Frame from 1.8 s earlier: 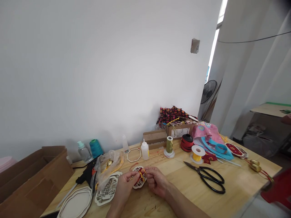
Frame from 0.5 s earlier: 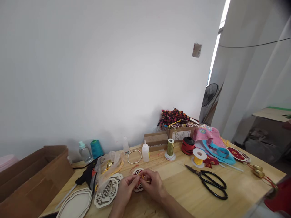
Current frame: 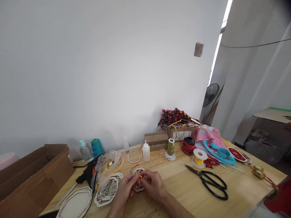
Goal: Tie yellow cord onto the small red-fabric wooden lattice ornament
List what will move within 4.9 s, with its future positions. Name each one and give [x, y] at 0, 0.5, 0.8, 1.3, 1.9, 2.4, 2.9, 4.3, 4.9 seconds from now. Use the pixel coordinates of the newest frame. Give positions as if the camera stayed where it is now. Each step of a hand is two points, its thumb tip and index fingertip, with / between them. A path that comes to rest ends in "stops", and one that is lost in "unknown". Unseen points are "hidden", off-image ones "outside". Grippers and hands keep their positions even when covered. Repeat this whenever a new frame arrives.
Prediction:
yellow cord: [140, 177] [139, 176] [140, 176] [139, 175] [139, 176] [143, 176] [145, 178] [144, 176] [146, 175]
left hand: [139, 174]/[140, 180] [139, 175]/[138, 175] [140, 175]/[137, 163] [141, 175]/[138, 163] [141, 176]/[140, 164] [143, 177]/[144, 175] stops
right hand: [142, 178]/[139, 176] [142, 177]/[139, 179] [143, 176]/[140, 178] [143, 176]/[140, 175] [144, 176]/[143, 178] [144, 172]/[144, 175] [143, 173]/[144, 172] [147, 169]/[146, 168] [149, 167]/[149, 166]

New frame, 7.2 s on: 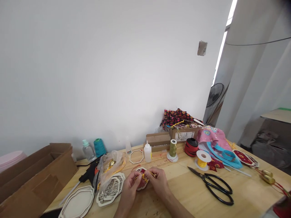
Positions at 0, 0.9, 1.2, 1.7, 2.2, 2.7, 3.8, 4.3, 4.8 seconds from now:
small red-fabric wooden lattice ornament: [141, 179] [141, 182] [141, 183] [142, 185] [140, 184] stops

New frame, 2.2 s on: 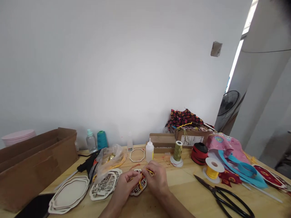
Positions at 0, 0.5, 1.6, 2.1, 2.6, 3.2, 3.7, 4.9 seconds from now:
right hand: [144, 169]/[143, 173] [144, 168]/[143, 174] [145, 168]/[143, 174] [142, 171]/[140, 174] [143, 170]/[144, 179] [143, 171]/[144, 179] [144, 170]/[144, 178] [141, 174]/[139, 174]

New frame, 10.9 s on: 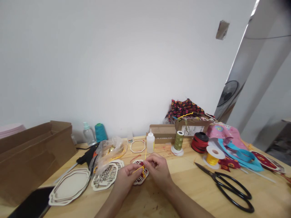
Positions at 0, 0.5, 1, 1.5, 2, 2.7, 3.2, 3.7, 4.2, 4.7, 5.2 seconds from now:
right hand: [145, 161]/[144, 165] [146, 161]/[144, 165] [145, 161]/[145, 166] [148, 158]/[148, 163] [146, 161]/[143, 155] [144, 163]/[144, 168] [145, 161]/[144, 166] [144, 161]/[145, 167] [146, 156]/[147, 163] [146, 157]/[145, 158] [142, 165]/[140, 166]

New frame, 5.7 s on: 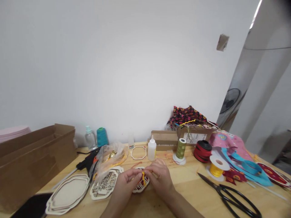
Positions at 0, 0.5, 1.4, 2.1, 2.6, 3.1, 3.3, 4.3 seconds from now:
left hand: [144, 173]/[145, 172] [143, 174]/[144, 177] [145, 178]/[145, 180] [146, 177]/[146, 178] [144, 174]/[144, 178] [144, 175]/[144, 179] stops

